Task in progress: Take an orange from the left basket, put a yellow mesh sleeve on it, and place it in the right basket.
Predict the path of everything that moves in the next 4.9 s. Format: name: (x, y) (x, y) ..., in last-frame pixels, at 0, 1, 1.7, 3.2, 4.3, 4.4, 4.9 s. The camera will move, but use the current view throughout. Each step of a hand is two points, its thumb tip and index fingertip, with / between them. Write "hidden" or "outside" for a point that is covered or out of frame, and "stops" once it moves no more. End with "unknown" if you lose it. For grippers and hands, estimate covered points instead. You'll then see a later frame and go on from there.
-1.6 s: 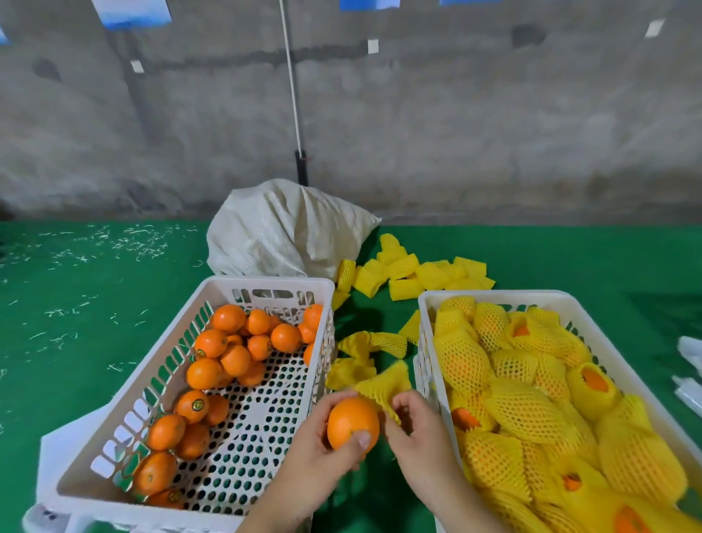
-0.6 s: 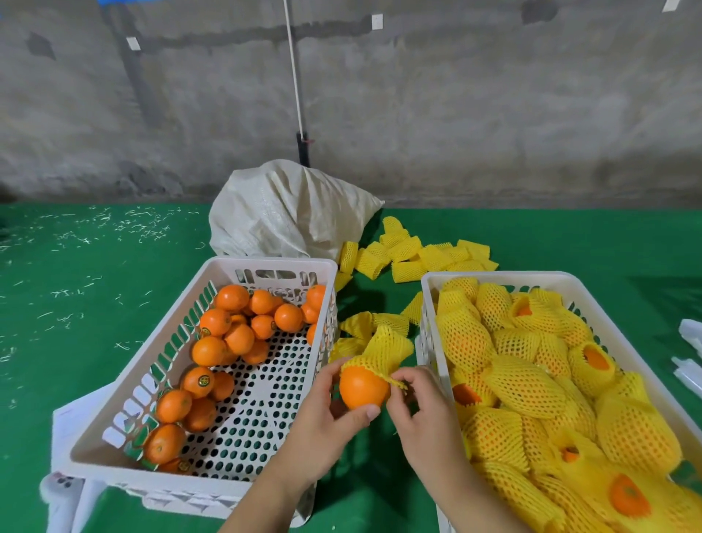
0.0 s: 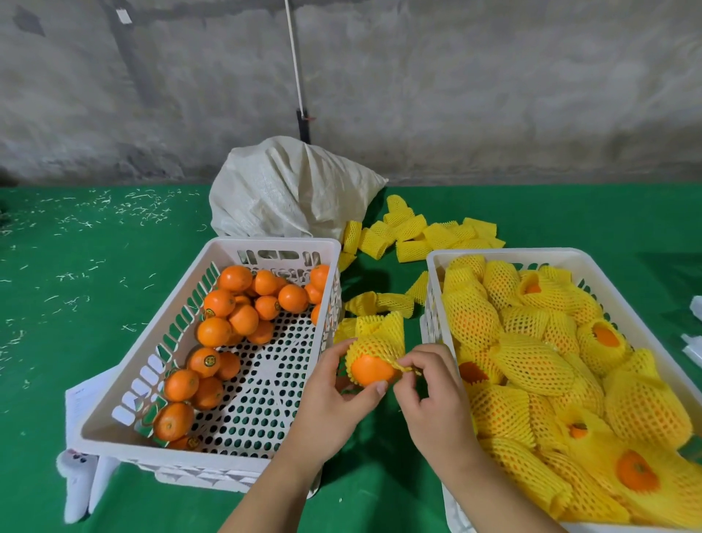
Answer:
yellow mesh sleeve: (378, 339) (372, 360) (366, 365) (540, 404) (554, 415) stops
left hand: (385, 379)/(361, 338) (387, 386)/(359, 329) (383, 391)/(351, 328) (373, 378)/(371, 346) (302, 351)/(302, 338) (298, 355)/(294, 334) (277, 365)/(268, 323)
right hand: (407, 369)/(403, 361) (393, 375)/(388, 347) (382, 375)/(385, 331) (513, 434)/(534, 375) (364, 378)/(359, 354) (362, 366)/(357, 348) (346, 333)/(346, 323)

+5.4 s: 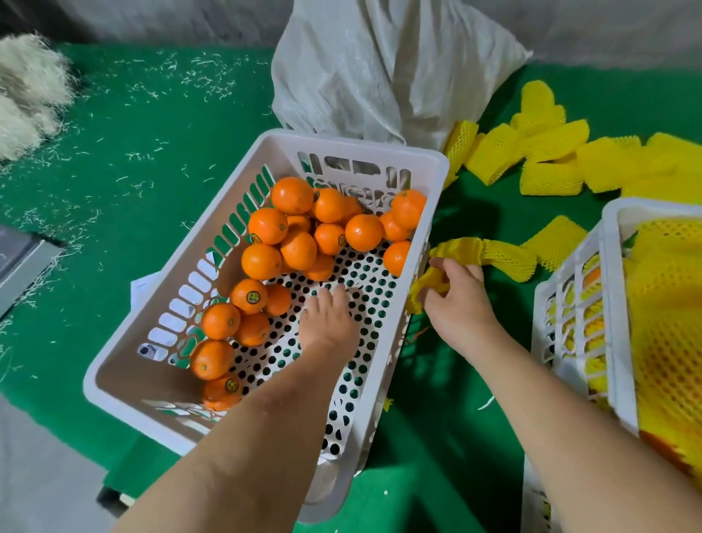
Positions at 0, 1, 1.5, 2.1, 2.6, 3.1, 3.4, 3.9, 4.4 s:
orange: (364, 232) (389, 296) (477, 469) (457, 415) (458, 397) (474, 386) (481, 402) (480, 392) (469, 385)
yellow mesh sleeve: (428, 286) (464, 308) (511, 389) (517, 390) (512, 380) (497, 362) (501, 378) (495, 376) (481, 385)
left hand: (346, 320)/(334, 282) (413, 289)/(407, 270) (525, 515)/(515, 432) (527, 469)/(479, 352) (509, 457)/(457, 371) (502, 437)/(478, 363) (514, 463)/(489, 355) (512, 465)/(476, 362) (482, 452)/(466, 354)
right hand: (425, 288)/(426, 265) (504, 288)/(488, 275) (497, 412)/(494, 407) (522, 405)/(523, 378) (513, 458)/(520, 425) (519, 433)/(535, 376) (557, 423)/(547, 387) (528, 429)/(537, 366) (482, 434)/(527, 366)

